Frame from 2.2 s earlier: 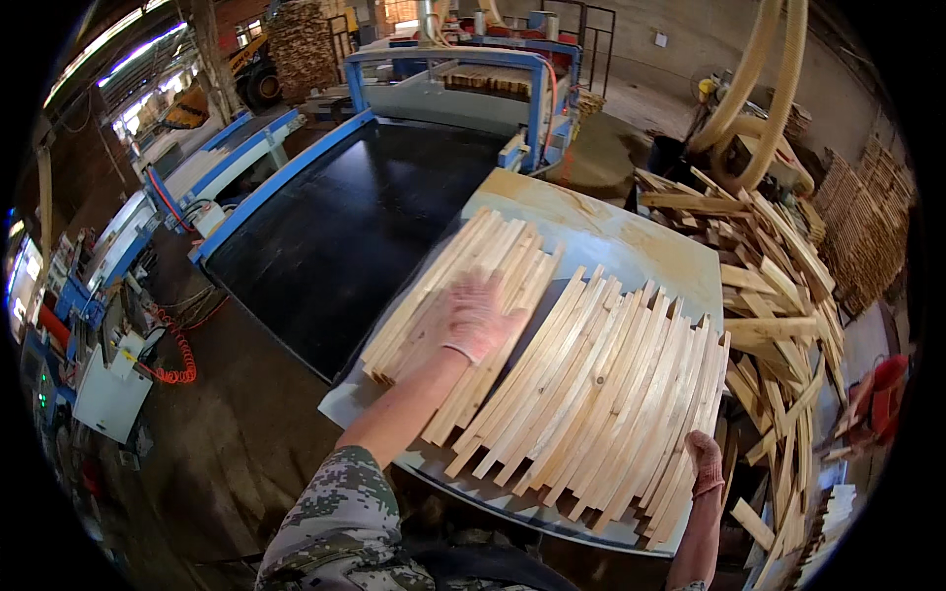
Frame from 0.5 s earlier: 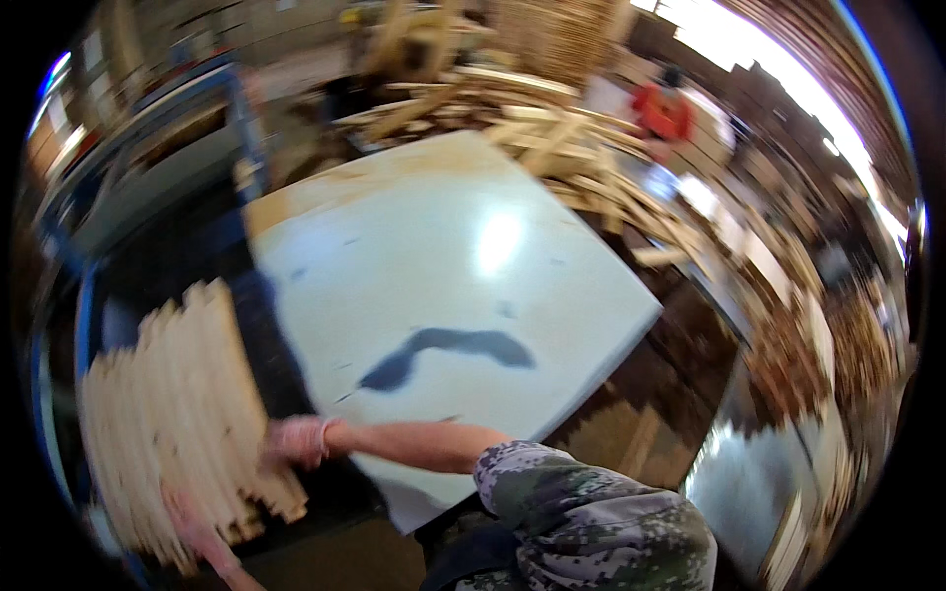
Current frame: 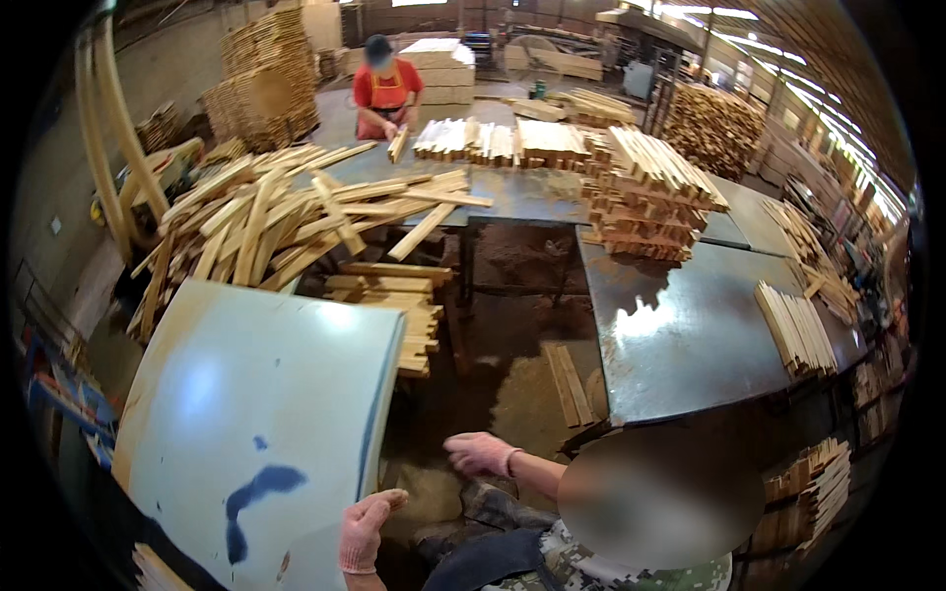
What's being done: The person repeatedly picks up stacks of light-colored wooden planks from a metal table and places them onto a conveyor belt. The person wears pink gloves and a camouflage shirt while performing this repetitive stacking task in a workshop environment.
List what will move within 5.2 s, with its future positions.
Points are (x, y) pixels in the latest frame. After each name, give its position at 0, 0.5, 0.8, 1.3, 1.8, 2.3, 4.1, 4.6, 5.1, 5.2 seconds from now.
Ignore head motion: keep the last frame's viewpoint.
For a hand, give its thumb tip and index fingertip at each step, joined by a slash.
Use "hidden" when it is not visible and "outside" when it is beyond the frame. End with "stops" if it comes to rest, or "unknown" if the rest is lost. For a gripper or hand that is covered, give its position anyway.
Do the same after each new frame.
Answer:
bundle of narrow wooden slats: (485, 142) (485, 142) (485, 142) (485, 142) (485, 142) (485, 142) (476, 159) stops
wide pale wooden plank: hidden hidden hidden (457, 133) (457, 133) (457, 133) (458, 156) stops
wide yellow-brown wooden plank: hidden hidden hidden hidden (466, 133) (466, 133) (470, 153) stops
left hand: (381, 503)/(398, 495) (489, 385)/(492, 388) (484, 340)/(486, 346) (488, 245)/(485, 253) (465, 216)/(464, 224) (432, 177)/(416, 178) (436, 179)/(428, 186) (443, 180)/(435, 185) stops
right hand: (453, 439)/(460, 444) (575, 420)/(566, 436) (569, 386)/(562, 400) (535, 282)/(540, 283) (503, 224)/(503, 231) (499, 180)/(510, 186) (510, 190)/(519, 194) (508, 193)/(512, 202) stops

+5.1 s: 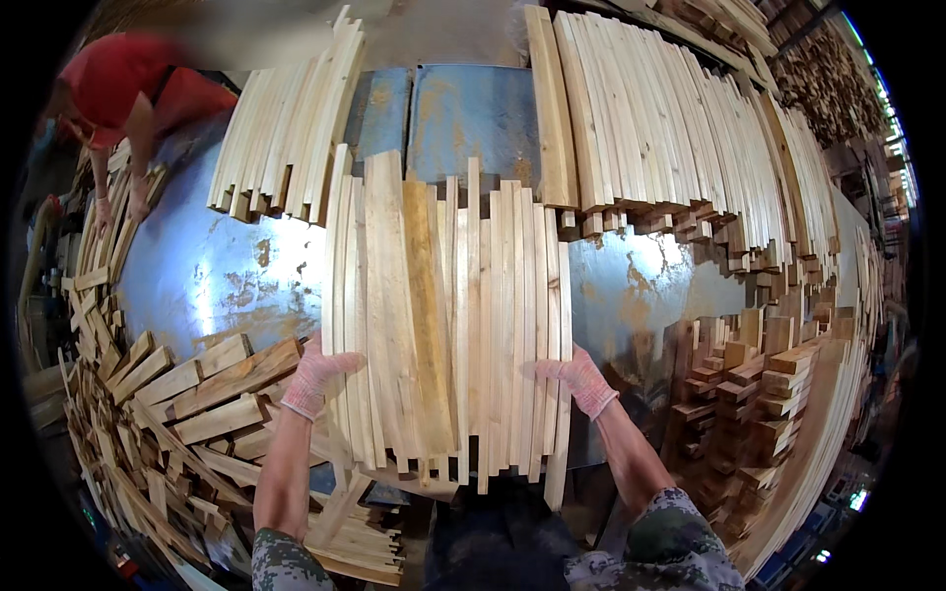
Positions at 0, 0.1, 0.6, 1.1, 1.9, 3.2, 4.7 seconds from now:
bundle of narrow wooden slats: (451, 325) (452, 330) (452, 355) (458, 353) (357, 443) outside outside
wide pale wooden plank: (387, 303) (390, 315) (396, 346) (397, 345) (308, 460) outside outside
wide yellow-brown wooden plank: (427, 315) (427, 327) (427, 350) (434, 350) (317, 446) outside outside
left hand: (361, 357)/(352, 326) (366, 367)/(355, 335) (377, 390)/(356, 353) (379, 390)/(371, 361) (324, 532)/(295, 484) outside outside
right hand: (535, 364)/(538, 345) (535, 371)/(541, 348) (553, 386)/(561, 355) (552, 372)/(547, 348) (523, 421)/(501, 390) outside outside

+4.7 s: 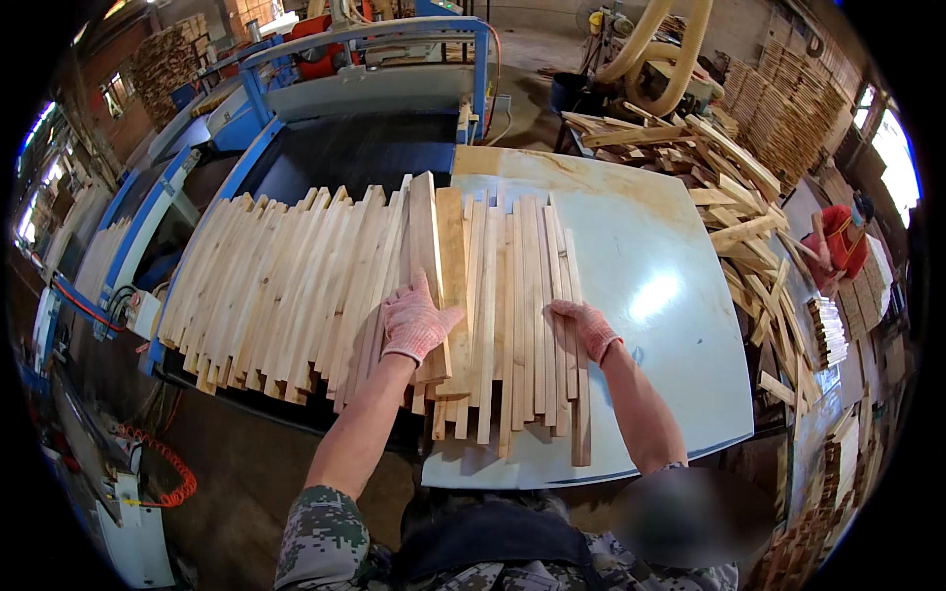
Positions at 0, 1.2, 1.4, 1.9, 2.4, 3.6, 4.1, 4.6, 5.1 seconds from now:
batch of pale wooden slats: (266, 293) (266, 293) (266, 293) (266, 293) (266, 293) (266, 293) (274, 295) (531, 187) (531, 187)
bundle of narrow wooden slats: (488, 310) (504, 316) (505, 319) (505, 319) (497, 320) (536, 319) (529, 303) (534, 303) (524, 321)
wide pale wooden plank: (427, 273) (462, 292) (487, 293) (620, 303) (636, 325) stops
wide yellow-brown wooden plank: (452, 288) (481, 292) (507, 293) (636, 300) (650, 318) stops
left hand: (459, 315)/(411, 274) (468, 321)/(437, 286) (498, 330)/(465, 287) (517, 380)/(493, 345) (441, 429)/(404, 408) (491, 348)/(455, 317) (229, 341)/(215, 329) (159, 318)/(135, 305) (147, 307)/(134, 299)
right hand: (558, 302)/(552, 304) (559, 307)/(567, 303) (571, 295)/(583, 274) (623, 301)/(618, 292) (637, 327)/(656, 302) (595, 336)/(616, 304) (483, 318)/(498, 290) (461, 321)/(468, 300) (455, 348)/(466, 320)

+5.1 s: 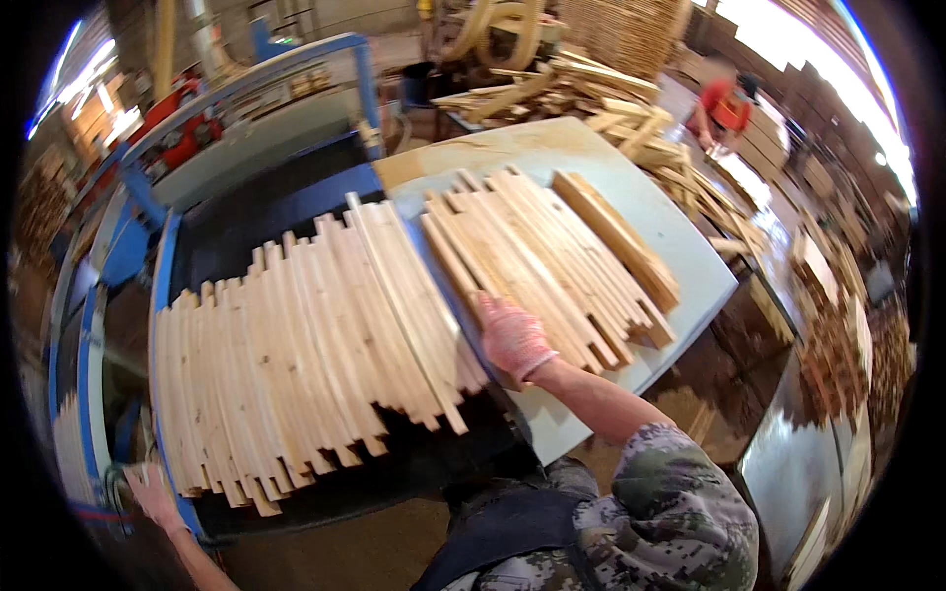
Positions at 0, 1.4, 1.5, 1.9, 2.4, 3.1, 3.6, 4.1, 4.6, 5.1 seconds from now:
bundle of narrow wooden slats: (540, 269) (485, 288) stops
wide pale wooden plank: (610, 241) (603, 241) (606, 242) (605, 245) (603, 249) (592, 245) (600, 254) (600, 249) (601, 251) (595, 245)
left hand: (148, 467)/(128, 466) (678, 304)/(647, 285) (678, 307)/(657, 282) (667, 300)/(653, 283) (665, 291)/(644, 285) (652, 303)/(629, 282) (666, 314)/(637, 293) (666, 307)/(642, 286) (668, 294)/(645, 282) (661, 301)/(641, 282)
right hand: (493, 324)/(486, 297) (654, 296)/(655, 269) (658, 296)/(659, 268) (664, 300)/(661, 271) (665, 298)/(663, 270) (655, 309)/(654, 274) (666, 301)/(663, 268) (670, 310)/(661, 279) (668, 292)/(653, 276) (660, 275)/(644, 268)

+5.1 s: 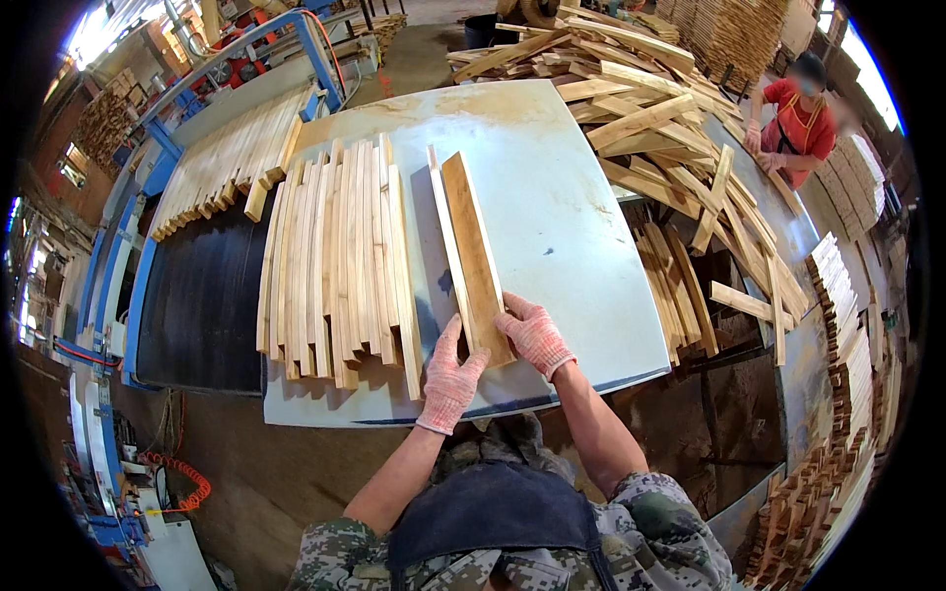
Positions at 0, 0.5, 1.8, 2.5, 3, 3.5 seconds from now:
wide pale wooden plank: (449, 248) (443, 259) (465, 264) (426, 307) (436, 305) (430, 323)
wide yellow-brown wooden plank: (475, 259) (476, 261) (484, 265) (443, 299) (455, 297) (446, 313)
left hand: (482, 352)/(458, 316) (468, 354)/(455, 320) (475, 364)/(470, 332) (434, 303)/(433, 277) (370, 282)/(356, 266) (358, 280)/(363, 287)
right hand: (497, 317)/(495, 298) (501, 318)/(492, 301) (485, 316)/(486, 306) (515, 379)/(468, 379) (512, 377)/(469, 382) (518, 391)/(492, 408)

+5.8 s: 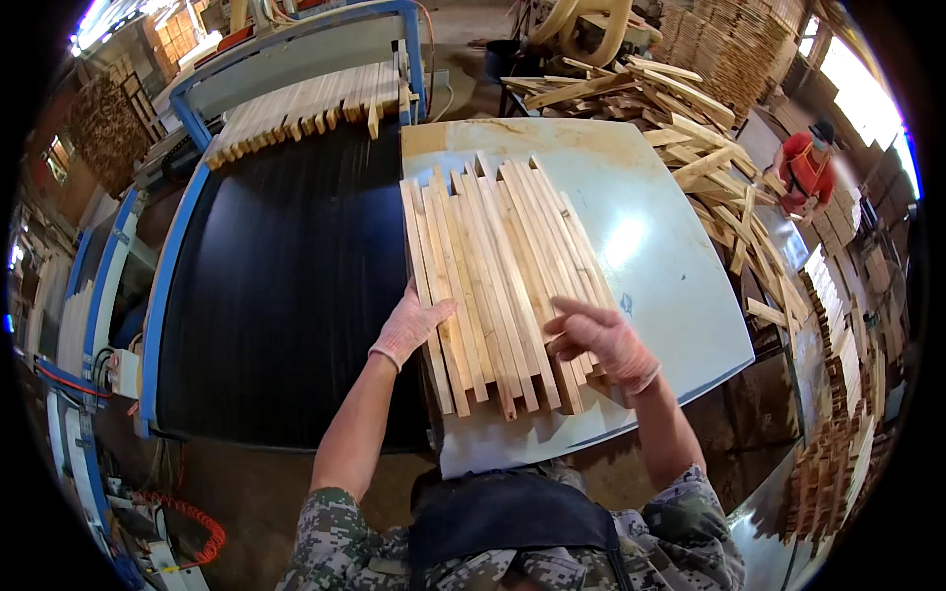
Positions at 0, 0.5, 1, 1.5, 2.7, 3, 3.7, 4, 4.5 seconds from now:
bundle of narrow wooden slats: (506, 284) (517, 289) (506, 293) (429, 302) hidden hidden hidden hidden hidden
left hand: (457, 304)/(436, 275) (431, 269)/(440, 300) (453, 319)/(413, 295) (379, 330)/(334, 308) (247, 376)/(218, 347) (317, 362)/(312, 339) (629, 501)/(630, 486) (665, 470)/(665, 458) (733, 417)/(731, 411)
right hand: (570, 321)/(555, 305) (630, 258)/(633, 250) (581, 260)/(590, 271) (503, 288)/(514, 292) (287, 400)/(288, 393) (420, 431)/(406, 430) (593, 535)/(581, 532) (593, 534)/(584, 535) (671, 503)/(663, 505)

